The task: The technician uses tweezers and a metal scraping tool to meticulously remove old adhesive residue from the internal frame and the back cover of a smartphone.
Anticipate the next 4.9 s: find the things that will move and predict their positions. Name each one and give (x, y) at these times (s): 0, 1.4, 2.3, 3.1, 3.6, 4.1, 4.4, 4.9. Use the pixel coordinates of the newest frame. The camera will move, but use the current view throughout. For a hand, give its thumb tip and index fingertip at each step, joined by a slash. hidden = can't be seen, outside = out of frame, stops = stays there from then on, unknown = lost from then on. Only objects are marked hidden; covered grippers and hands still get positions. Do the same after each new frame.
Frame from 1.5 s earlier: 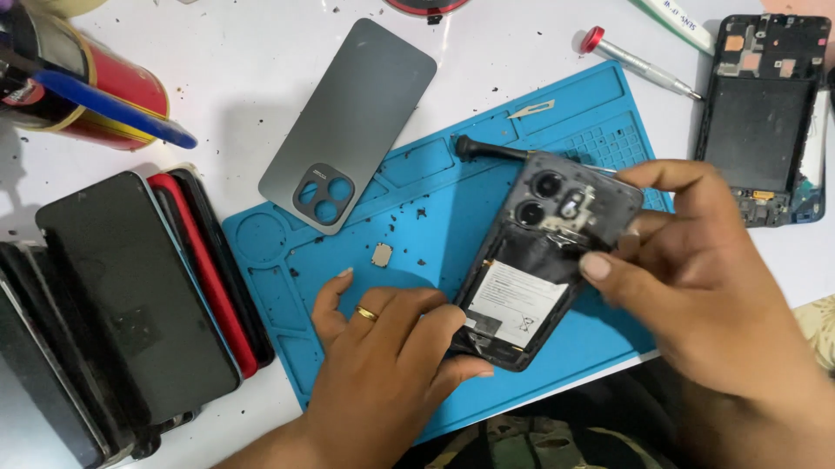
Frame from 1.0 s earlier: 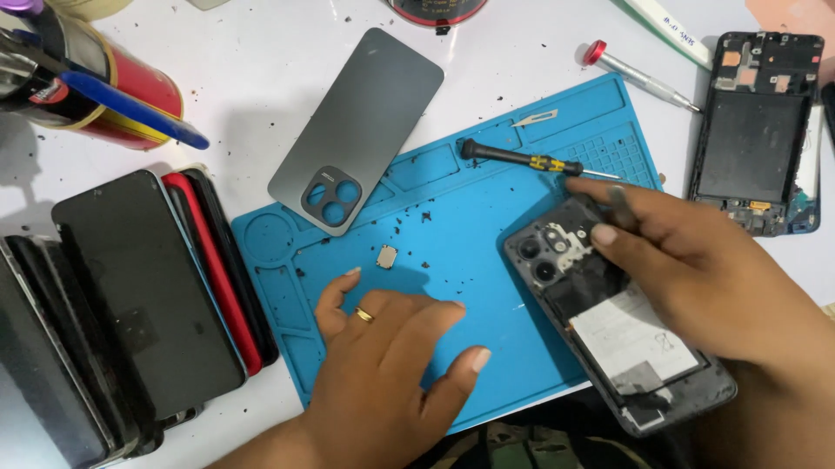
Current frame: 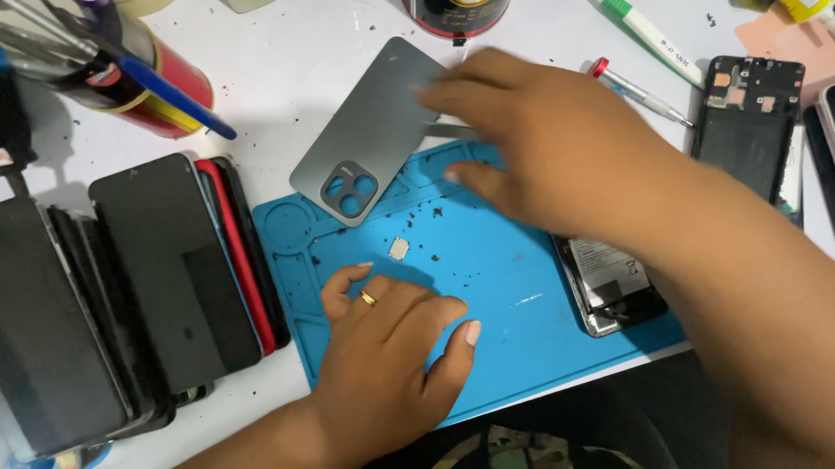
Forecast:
opened smartphone with white battery label: (607, 261) (607, 261) (607, 261) (596, 228) (629, 155) (632, 163) stops
gray phone back cover: (370, 130) (368, 138) (472, 160) (496, 295) (513, 287) (506, 288) (497, 309) (494, 305)
curved metal tweezers: (451, 130) hidden (540, 134) hidden hidden (544, 220) (558, 238) (686, 316)
left hand: (466, 325)/(459, 329) (460, 319)/(456, 328) (455, 317)/(454, 316) (481, 341)/(464, 313) (471, 333)/(482, 323) (522, 398)/(464, 364) (525, 394)/(459, 359) (499, 358)/(501, 324)
right hand: (459, 175)/(423, 95) (433, 153)/(361, 83) (531, 163)/(539, 126) (568, 275)/(657, 194) (598, 206)/(672, 150) (528, 270)/(534, 191) (537, 277)/(571, 264) (753, 299)/(666, 295)

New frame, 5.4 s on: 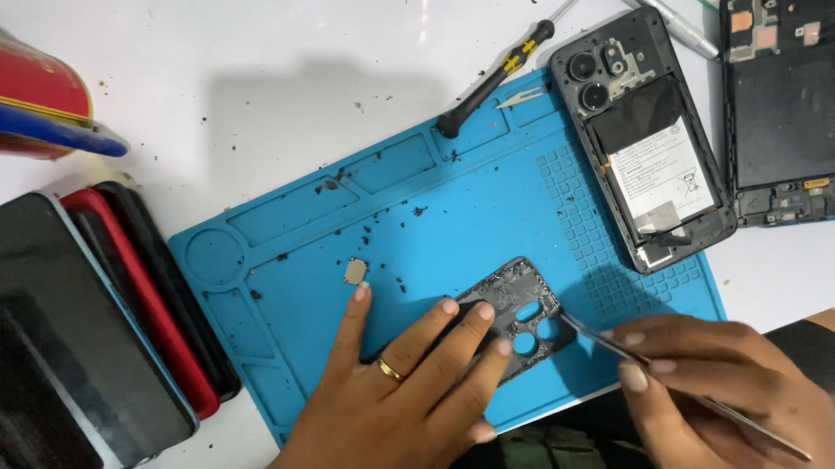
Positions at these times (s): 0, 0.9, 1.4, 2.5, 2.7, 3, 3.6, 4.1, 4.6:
gray phone back cover: (470, 332) (474, 331) (470, 336) (428, 348) (430, 344) stops
curved metal tweezers: (691, 395) (716, 367) (660, 350) (817, 343) (737, 373) (674, 409) (636, 404) (637, 402) (643, 407)
left hand: (508, 426)/(507, 346) (487, 394)/(487, 336) (472, 395)/(452, 295) (481, 395)/(513, 351) (489, 420)/(509, 345) (517, 451)/(514, 340) (514, 431)/(519, 343) stops
right hand: (632, 372)/(651, 362) (669, 339)/(702, 340) (625, 363)/(599, 279) (782, 346)/(699, 309) (796, 360)/(672, 336) (640, 386)/(614, 378) (589, 382)/(597, 378) (593, 385)/(590, 379) (586, 385)/(589, 377)

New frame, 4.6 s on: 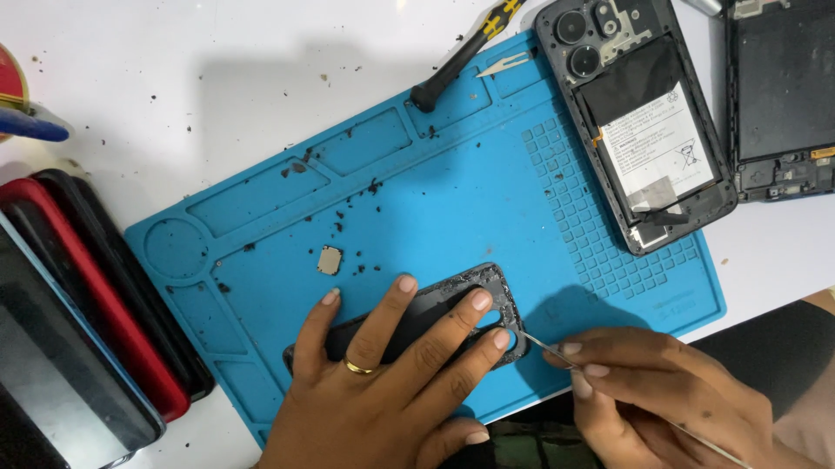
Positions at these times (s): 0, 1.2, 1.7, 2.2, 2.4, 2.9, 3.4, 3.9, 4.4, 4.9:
gray phone back cover: (406, 334) (407, 333) (408, 332) (407, 337) (406, 337) (407, 349) (411, 355) stops
curved metal tweezers: (633, 400) (631, 403) (619, 390) (605, 378) (618, 374) (629, 360) (628, 349) (613, 357) (618, 368) (629, 368)
left hand: (497, 428)/(503, 335) (498, 428)/(505, 336) (498, 425)/(505, 336) (498, 431)/(505, 340) (499, 431)/(506, 335) (487, 409)/(505, 355) (491, 432)/(509, 364) (491, 431)/(513, 361) (491, 437)/(514, 367) (492, 442)/(517, 364)
right hand: (574, 377)/(577, 369) (569, 383)/(579, 366) (553, 367)/(563, 352) (560, 371)/(555, 347) (581, 362)/(566, 344) (584, 353)/(588, 342) (580, 343)/(579, 340) (574, 356)/(567, 354) (589, 374)/(575, 367) (596, 382)/(594, 377)

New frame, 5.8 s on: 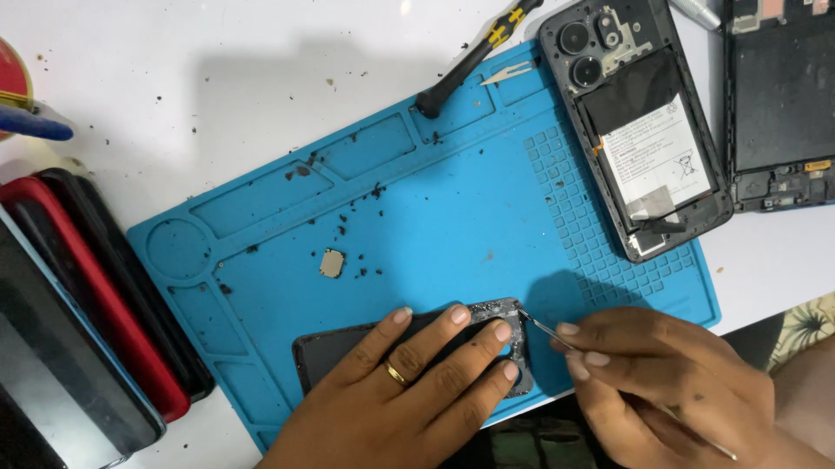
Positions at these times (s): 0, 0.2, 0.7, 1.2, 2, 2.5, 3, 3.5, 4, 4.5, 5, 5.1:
gray phone back cover: (412, 361) (413, 361) (416, 363) (415, 364) (414, 365) (418, 360) (429, 367) (435, 363) (414, 347) (411, 341) stops
curved metal tweezers: (629, 386) (617, 386) (630, 350) (618, 389) (629, 403) (501, 445) (711, 409) (681, 356) (640, 354) (623, 361) stops
left hand: (496, 441)/(512, 368) (494, 439)/(514, 368) (482, 427)/(512, 372) (492, 436)/(514, 369) outside/(509, 397) (460, 423)/(481, 437) (415, 344)/(397, 298) (487, 424)/(469, 341) (493, 440)/(508, 397) stops
right hand: (577, 372)/(578, 368) (568, 388)/(569, 362) (594, 391)/(594, 353) (561, 362)/(571, 364) (608, 427)/(600, 388) outside/(518, 464) (645, 397)/(680, 393) (635, 353)/(655, 341) (598, 361)/(606, 342) (581, 358)/(583, 351) (583, 359)/(590, 357) (582, 359)/(580, 358)

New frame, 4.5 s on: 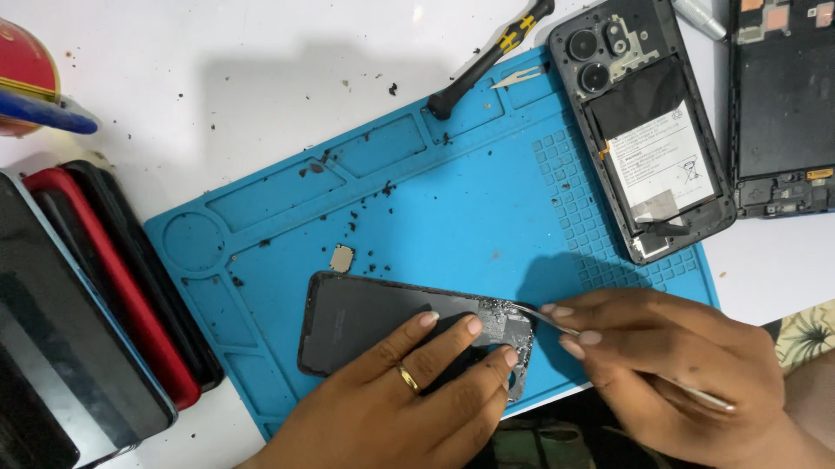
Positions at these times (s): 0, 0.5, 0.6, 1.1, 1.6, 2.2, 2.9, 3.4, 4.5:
gray phone back cover: (416, 336) (415, 331) (417, 331) (416, 330) (416, 330) (417, 330) (418, 330) (418, 330) (438, 322)
curved metal tweezers: (624, 357) (633, 359) (627, 360) (658, 361) (627, 363) (641, 375) (614, 373) (623, 383) (668, 384)
left hand: (493, 432)/(508, 391) (492, 434)/(507, 393) (493, 437)/(505, 396) (488, 426)/(510, 393) (489, 426)/(505, 397) (491, 427)/(505, 399) (489, 428)/(505, 399) (490, 436)/(506, 399) (485, 409)/(507, 364)
right hand: (582, 354)/(584, 347) (584, 356)/(592, 354) (584, 355)/(582, 355) (603, 355)/(617, 346) (585, 350)/(582, 343) (579, 370)/(598, 357) (570, 370)/(571, 358) (565, 365)/(577, 367) (625, 375)/(631, 379)

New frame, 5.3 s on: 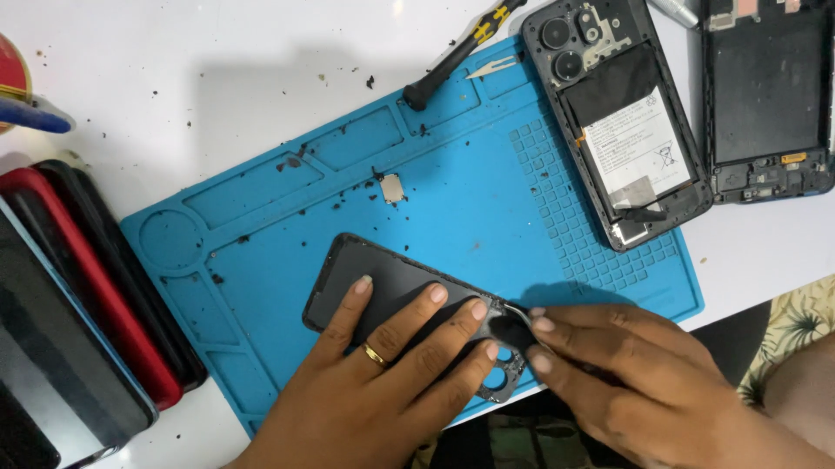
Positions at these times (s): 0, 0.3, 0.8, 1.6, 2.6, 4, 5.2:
curved metal tweezers: (574, 358) (556, 371) (628, 364) (679, 346) (635, 367) (594, 363) (594, 352)
left hand: (475, 418)/(492, 352) (461, 402)/(489, 352) (468, 411)/(492, 348) (456, 406)/(491, 353) (462, 401)/(491, 348) (459, 401)/(493, 352) (473, 417)/(492, 359)
right hand: (544, 388)/(533, 363) (522, 368)/(509, 348) (572, 348)/(568, 343) (628, 346)/(641, 331) (593, 371)/(597, 361) (555, 359)/(556, 357) (558, 356)/(551, 351)

